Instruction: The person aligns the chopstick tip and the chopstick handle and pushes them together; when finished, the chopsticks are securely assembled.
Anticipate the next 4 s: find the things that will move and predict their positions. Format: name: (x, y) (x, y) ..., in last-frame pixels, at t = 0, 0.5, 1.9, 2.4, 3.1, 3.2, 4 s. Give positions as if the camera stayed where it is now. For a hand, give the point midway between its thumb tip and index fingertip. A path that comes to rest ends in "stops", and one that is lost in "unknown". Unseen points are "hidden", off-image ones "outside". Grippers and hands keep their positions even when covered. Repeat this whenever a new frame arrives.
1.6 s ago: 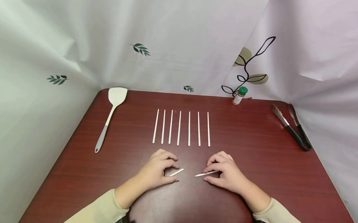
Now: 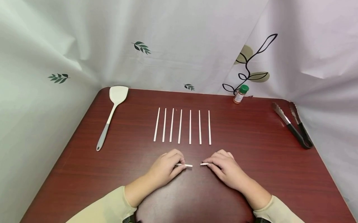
white chopstick handle: (182, 165) (187, 164) (191, 165) stops
left hand: (182, 168) (188, 167) (190, 168) stops

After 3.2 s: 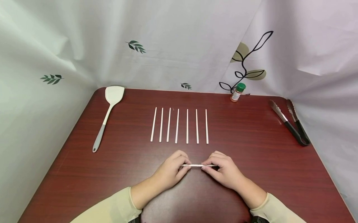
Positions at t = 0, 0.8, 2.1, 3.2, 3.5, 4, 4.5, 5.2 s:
white chopstick handle: (190, 165) (189, 166) (196, 162) (212, 160) (215, 155) (220, 148) (222, 141) (221, 136)
white chopstick tip: (211, 165) (211, 166) (217, 149) (222, 139) (223, 134) (222, 128) (221, 123) (219, 119)
left hand: (187, 168) (188, 168) (192, 167) (209, 170) (213, 164) (220, 157) (223, 150) (223, 144)
right hand: (200, 169) (199, 170) (217, 146) (224, 134) (223, 128) (220, 122) (219, 117) (215, 113)

